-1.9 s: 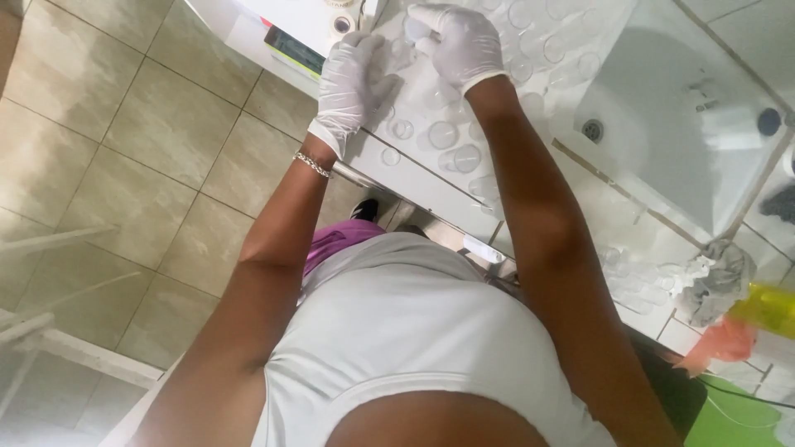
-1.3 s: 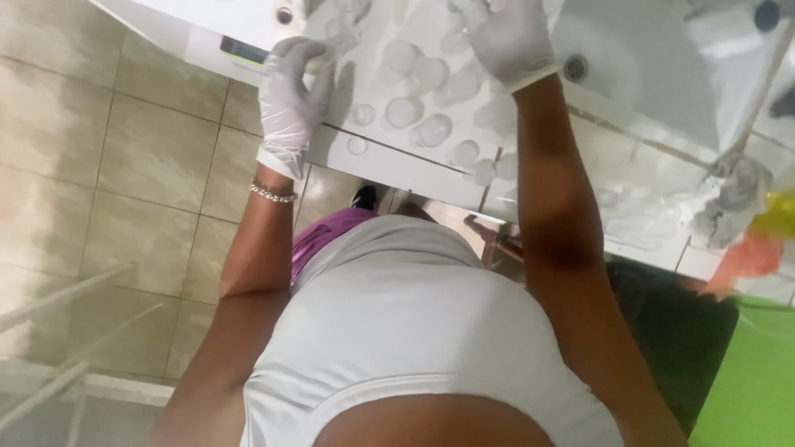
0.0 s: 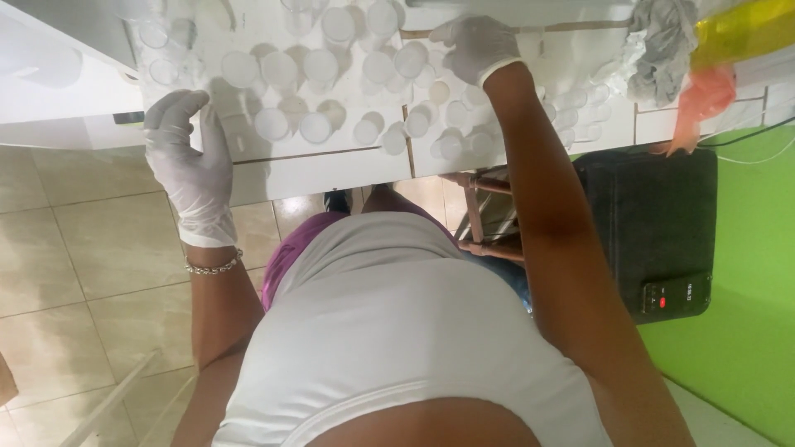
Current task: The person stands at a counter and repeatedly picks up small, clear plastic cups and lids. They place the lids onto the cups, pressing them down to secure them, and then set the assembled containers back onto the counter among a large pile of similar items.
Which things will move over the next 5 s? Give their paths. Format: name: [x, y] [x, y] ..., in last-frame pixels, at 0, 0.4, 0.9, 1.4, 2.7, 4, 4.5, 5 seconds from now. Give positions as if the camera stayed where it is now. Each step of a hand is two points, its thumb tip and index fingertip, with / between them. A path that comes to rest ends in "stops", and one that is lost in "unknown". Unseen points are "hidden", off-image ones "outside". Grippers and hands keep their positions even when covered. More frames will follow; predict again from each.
clear plastic cup: hidden hidden [275, 20] [328, 53] [610, 254] [616, 308] [486, 240] [362, 107]
round translucent lid: [440, 40] [444, 29] [447, 19] [472, 53] [642, 264] [634, 305] [511, 235] [382, 101]
left hand: [206, 109]/[205, 97] [227, 67]/[222, 49] [274, 18]/[266, 26] [322, 38]/[322, 40] [594, 257]/[613, 218] [616, 309]/[644, 261] [490, 245]/[481, 201] [358, 204]/[326, 169]
right hand: [453, 53]/[431, 41] [449, 42]/[450, 52] [447, 49]/[439, 19] [477, 72]/[471, 37] [625, 274]/[639, 243] [626, 315]/[653, 306] [502, 252]/[515, 221] [379, 123]/[373, 84]

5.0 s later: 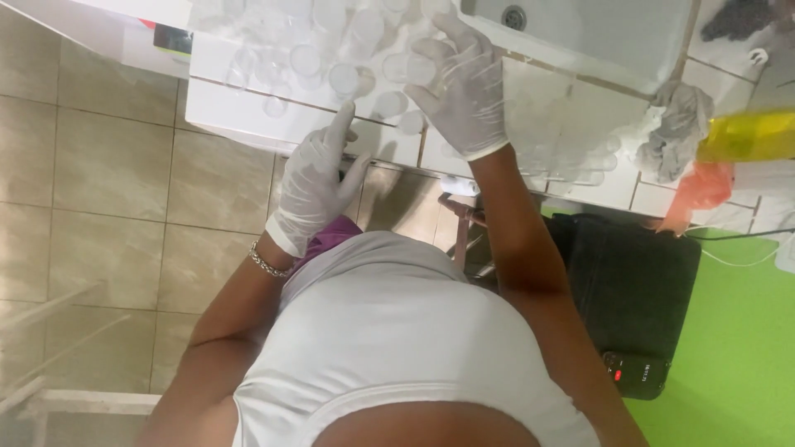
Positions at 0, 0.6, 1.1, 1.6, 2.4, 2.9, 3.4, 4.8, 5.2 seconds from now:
clear plastic cup: [400, 68] [398, 48] stops
round translucent lid: [420, 68] [415, 44] [393, 44] stops
clear plastic cup: hidden hidden hidden hidden [448, 13] [527, 77] [552, 151] [507, 156] [441, 89]
round translucent lid: hidden hidden hidden [506, 57] [528, 41] [535, 102] [576, 147] [523, 152] [461, 79]
left hand: [366, 156]/[349, 106] [333, 82]/[315, 33] outside outside outside/[422, 1] [525, 80]/[540, 48] [534, 169]/[554, 149] [500, 154]/[510, 151] [444, 113]/[466, 41]
right hand: [411, 89]/[417, 47] [420, 42]/[434, 1] [502, 94]/[511, 77] [506, 48]/[504, 52] [498, 80]/[511, 41] [506, 113]/[562, 69] [609, 158]/[564, 117] [491, 163]/[532, 109] [478, 143]/[505, 89]

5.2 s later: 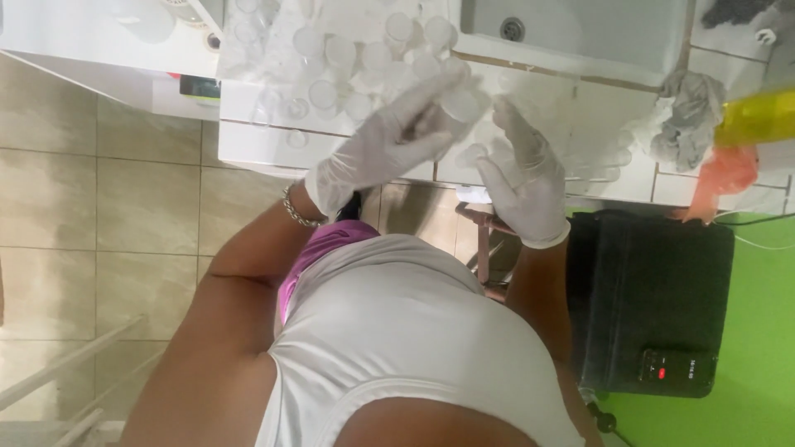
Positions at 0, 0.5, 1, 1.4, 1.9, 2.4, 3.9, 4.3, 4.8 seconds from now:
round translucent lid: hidden hidden hidden [526, 84] [529, 78] [495, 69] [501, 60] [510, 63] [533, 79]
left hand: [449, 135]/[463, 70] [335, 6]/[334, 4] [355, 23]/outside [371, 23]/outside [380, 4]/outside [462, 58]/[474, 44] outside outside [511, 75]/[528, 26]
right hand: [484, 158]/[503, 108] [516, 127]/[530, 90] [550, 84]/[546, 75] [530, 90]/[533, 98] [545, 93]/[536, 72] [499, 73]/[496, 82] [513, 72]/[532, 78] [514, 65]/[500, 65] [541, 81]/[524, 71]

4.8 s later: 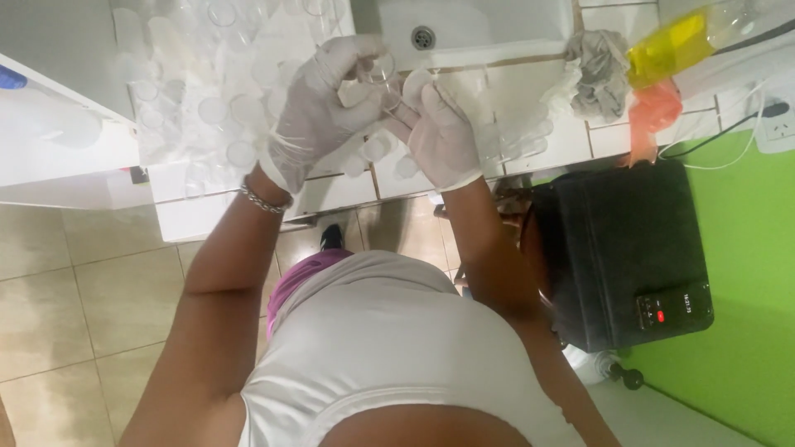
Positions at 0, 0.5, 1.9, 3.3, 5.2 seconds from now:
clear plastic cup: [383, 82] [430, 137] [434, 163] hidden hidden
round translucent lid: [419, 88] [458, 120] [443, 157] hidden hidden
left hand: [391, 93]/[384, 48] [429, 160]/[428, 130] [429, 174]/[426, 154] [215, 70]/[184, 25] [355, 3]/[353, 10]
right hand: [426, 88]/[409, 84] [471, 126]/[485, 80] [446, 167]/[446, 136] [401, 94]/[396, 49] [449, 64]/[457, 54]

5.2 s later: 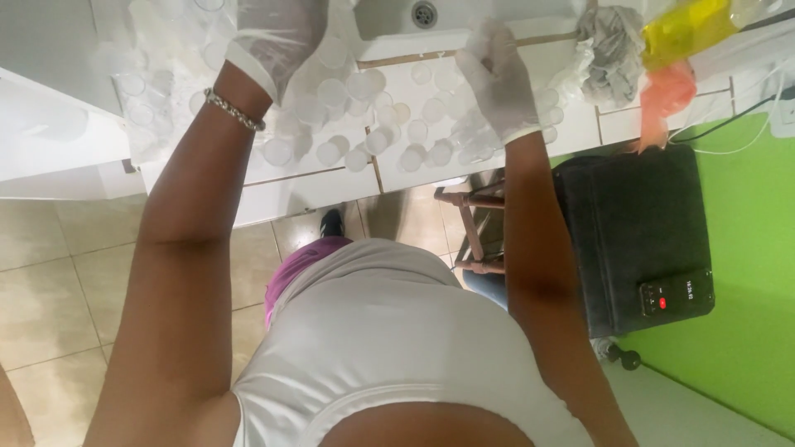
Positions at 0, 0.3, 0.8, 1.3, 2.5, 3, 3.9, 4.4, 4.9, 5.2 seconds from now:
clear plastic cup: hidden [428, 54] [444, 127] [455, 169] [439, 164] [420, 160] [291, 57] [272, 21] hidden hidden
round translucent lid: [478, 43] [438, 60] [460, 116] [467, 159] [449, 157] [431, 152] [316, 41] [275, 10] hidden hidden
left hand: outside [407, 67]/[419, 68] [453, 145]/[459, 105] [462, 189]/[444, 182] [443, 184]/[428, 172] [427, 179]/[414, 166] [273, 91]/[244, 57] [179, 33]/[211, 28] outside outside/[221, 9]
right hand: [461, 50]/[469, 38] [452, 64]/[446, 43] [466, 118]/[448, 100] [490, 164]/[464, 133] [448, 171]/[448, 137] [430, 172]/[431, 133] [308, 62]/[288, 13] [274, 26]/outside [365, 10]/[372, 9] [487, 51]/[480, 46]

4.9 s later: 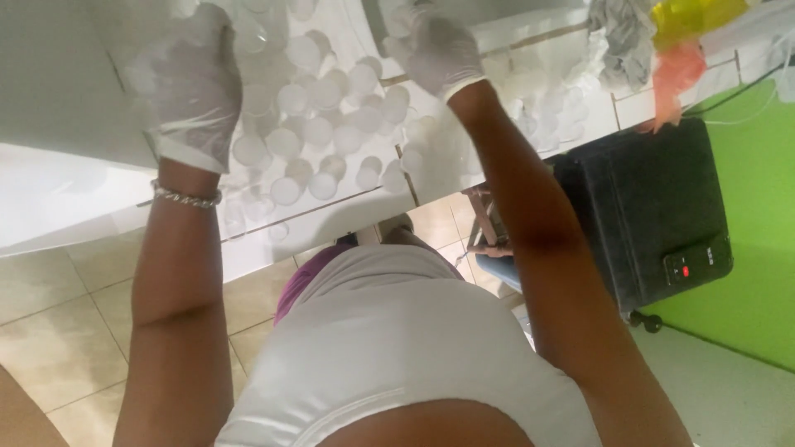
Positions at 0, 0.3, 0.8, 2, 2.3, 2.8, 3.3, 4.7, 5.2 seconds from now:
clear plastic cup: [246, 30] [307, 55] [413, 110] [484, 139] [456, 134] [374, 133] [373, 146] [350, 50] [341, 59]
round translucent lid: hidden hidden [498, 49] [501, 124] [461, 121] [377, 120] [379, 124] [350, 39] [341, 49]
left hand: [216, 20]/[214, 40] [283, 62]/[284, 73] [402, 124]/[379, 84] [489, 159]/[482, 132] [455, 151]/[451, 125] [389, 145]/[383, 134] [395, 184]/[402, 152] [367, 167]/[347, 144] [357, 166]/[340, 144]
right hand: [397, 37]/[404, 35] [514, 59]/[503, 53] [498, 69]/[490, 52] [495, 160]/[493, 105] [454, 154]/[450, 101] [382, 136]/[369, 99] [398, 154]/[403, 85] [344, 74]/[348, 26] [341, 54]/[337, 45]

